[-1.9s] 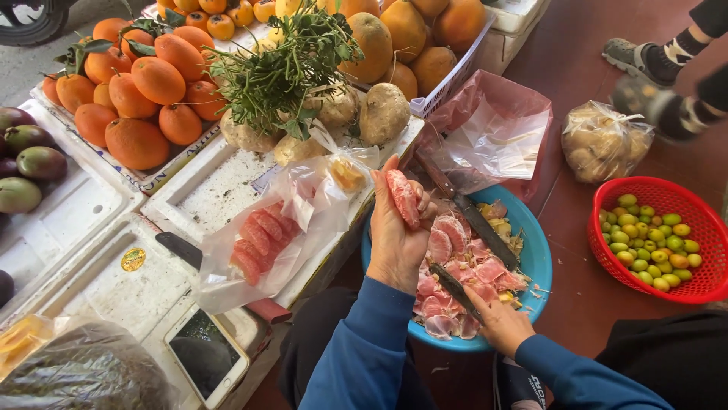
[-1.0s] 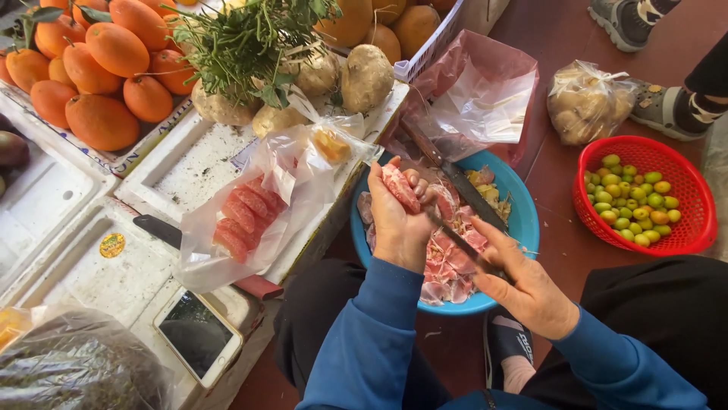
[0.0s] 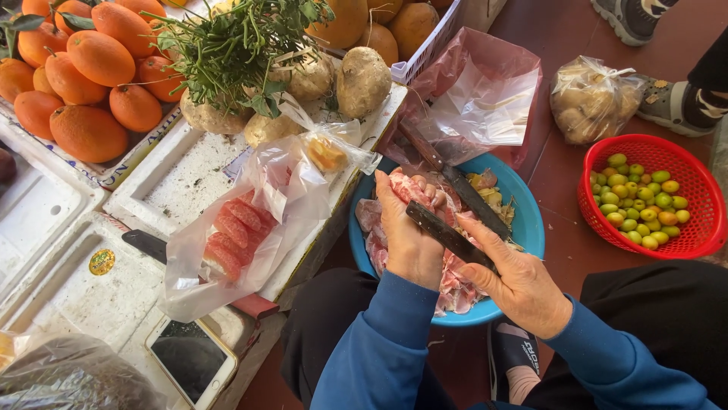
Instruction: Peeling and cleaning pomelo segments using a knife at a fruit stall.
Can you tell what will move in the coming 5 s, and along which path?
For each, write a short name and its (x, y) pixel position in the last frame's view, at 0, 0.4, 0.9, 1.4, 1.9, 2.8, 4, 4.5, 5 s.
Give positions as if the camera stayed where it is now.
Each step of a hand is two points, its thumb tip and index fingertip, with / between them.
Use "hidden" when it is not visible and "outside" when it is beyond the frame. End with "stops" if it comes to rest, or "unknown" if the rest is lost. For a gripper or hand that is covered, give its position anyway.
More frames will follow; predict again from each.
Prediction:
wooden-handled paring knife: (464, 246) (456, 234) (460, 227) (478, 243) (460, 248) (448, 227) hidden (488, 192) (466, 194)
peeled pink pomelo segment: (412, 191) (421, 190) (430, 188) (428, 194) (420, 188) (435, 190) hidden hidden hidden
left hand: (380, 170)/(401, 169) (399, 176)/(417, 173) (402, 166)/(416, 170) (391, 160)/(421, 163) (383, 168)/(407, 166) (408, 178)/(417, 173) unknown
right hand: (458, 264)/(453, 212) (451, 256)/(447, 208) (464, 243)/(451, 205) (484, 271)/(480, 204) (457, 270)/(460, 209) (446, 251)/(448, 204) unknown

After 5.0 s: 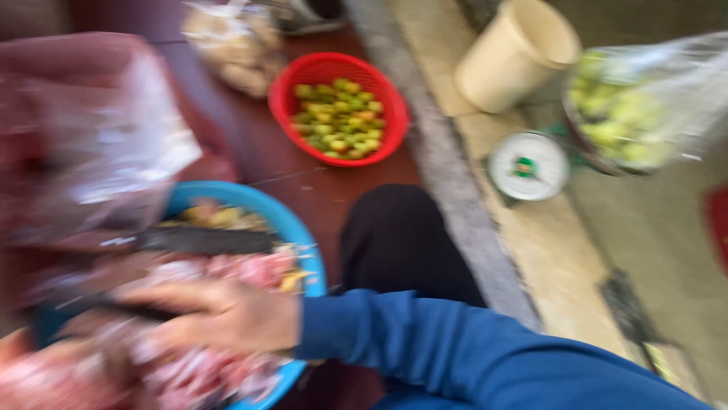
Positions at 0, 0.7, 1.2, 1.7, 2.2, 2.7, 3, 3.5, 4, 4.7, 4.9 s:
wooden-handled paring knife: (136, 309) outside outside outside outside outside outside outside outside outside outside
right hand: (167, 339)/(132, 299) outside/(94, 406) outside outside outside outside outside outside outside outside outside

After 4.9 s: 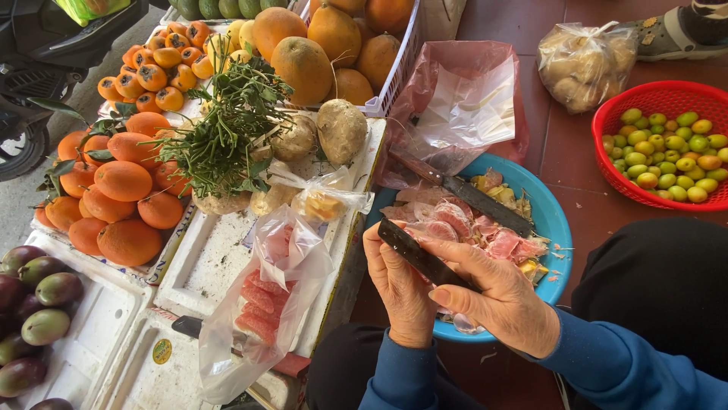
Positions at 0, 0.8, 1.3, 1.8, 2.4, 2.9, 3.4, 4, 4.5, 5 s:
wooden-handled paring knife: (435, 268) (489, 257) (463, 289) (497, 268) (455, 284) (441, 278) (501, 258) (498, 278) (495, 293) (494, 305)
peeled pink pomelo segment: (412, 236) (382, 251) (388, 244) (382, 246) (409, 256) (412, 251) (408, 258) (394, 254) (382, 251) (371, 249)
left hand: (384, 244)/(400, 233) (346, 234)/(378, 224) (347, 235)/(375, 219) (345, 227)/(372, 213) (389, 240)/(402, 230) (390, 235)/(401, 231) (382, 242)/(399, 234) unknown
right hand: (436, 293)/(422, 244) (487, 256)/(449, 229) (444, 277)/(412, 239) (482, 256)/(453, 229) (458, 309)/(431, 240) (441, 297)/(419, 235) (475, 250)/(464, 200) (454, 196)/(450, 157) unknown

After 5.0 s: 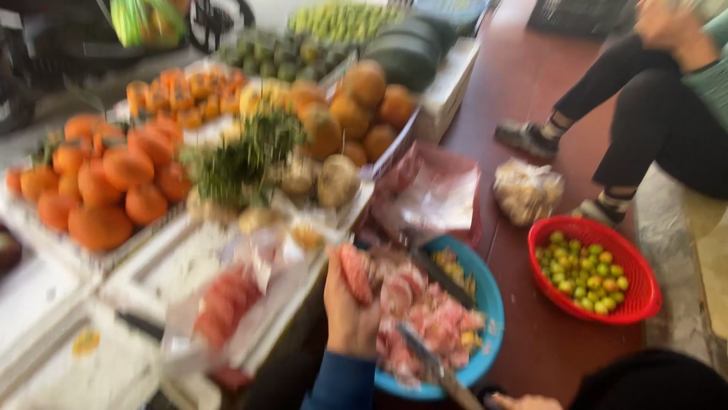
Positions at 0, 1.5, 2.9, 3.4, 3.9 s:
peeled pink pomelo segment: (355, 273) (359, 281) (222, 312) hidden hidden
left hand: (332, 243)/(348, 279) (229, 343)/(179, 338) (172, 361)/(121, 346) (171, 363)/(119, 349) (336, 320)/(325, 300)
right hand: outside/(484, 395) (374, 286)/(366, 226) (222, 310)/(192, 279) (318, 294)/(318, 302) (447, 378)/(443, 333)

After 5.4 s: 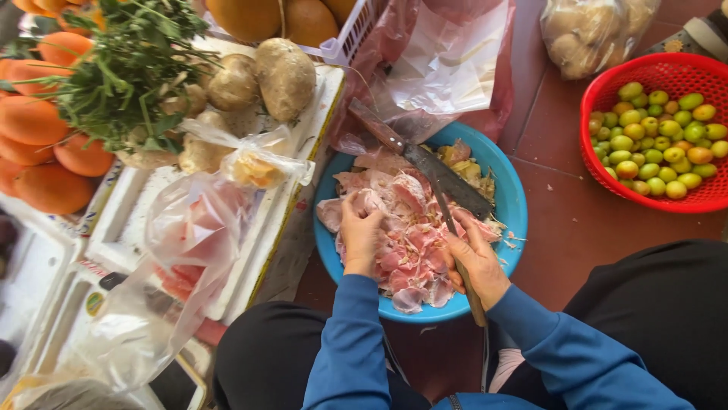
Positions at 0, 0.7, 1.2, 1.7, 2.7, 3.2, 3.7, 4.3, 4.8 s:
wooden-handled paring knife: (457, 251) (439, 263) (427, 250) (452, 225) (412, 191) (448, 281) (401, 223) (411, 226) (422, 310)
pomelo segment with pale membrane: (366, 205) (384, 243) (358, 270) (360, 263) (373, 261) (366, 254) (365, 273) (362, 266) (374, 264)
large pale piece of pomelo membrane: hidden (387, 224) (381, 166) (360, 204) stops
left hand: (379, 220)/(356, 196) (370, 274)/(369, 236) (344, 263)/(339, 258) (342, 253)/(347, 258) (351, 251)/(357, 252) (348, 244)/(356, 239) (344, 264)/(355, 264) (342, 258)/(351, 253) (354, 246)/(364, 250)
right hand: (449, 240)/(450, 209) (450, 244)/(446, 290) (389, 223)/(392, 188) (425, 234)/(438, 190) (396, 201)/(412, 160) (440, 281)/(426, 240) (398, 239)/(393, 216) (390, 224)/(392, 198) (408, 316)/(395, 264)

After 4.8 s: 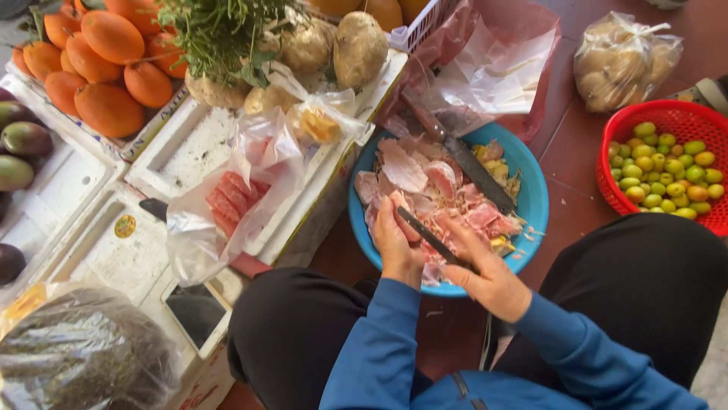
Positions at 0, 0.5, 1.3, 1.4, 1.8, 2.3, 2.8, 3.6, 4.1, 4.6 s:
wooden-handled paring knife: (448, 254) (439, 243) (446, 248) (443, 246) (464, 242) (447, 239) (477, 225) (489, 200) (477, 202) hidden
pomelo segment with pale membrane: (404, 216) (409, 209) (422, 212) (426, 215) (433, 219) (430, 217) (440, 219) (455, 223) (489, 251) (453, 229)
left hand: (388, 198)/(397, 203) (395, 196)/(401, 199) (411, 188)/(412, 195) (419, 191)/(419, 201) (433, 191)/(430, 209) (424, 192)/(427, 208) (436, 194)/(440, 194) (459, 200)/(468, 201) (506, 233)/(521, 239) (442, 209)/(454, 207)
right hand: (442, 248)/(434, 206) (429, 257)/(422, 221) (432, 266)/(435, 217) (432, 263)/(433, 215) (460, 243)/(442, 216) (441, 255)/(436, 209) (479, 225)/(463, 199) (496, 191)/(476, 173) (479, 199)/(468, 193) (479, 242)/(479, 229)

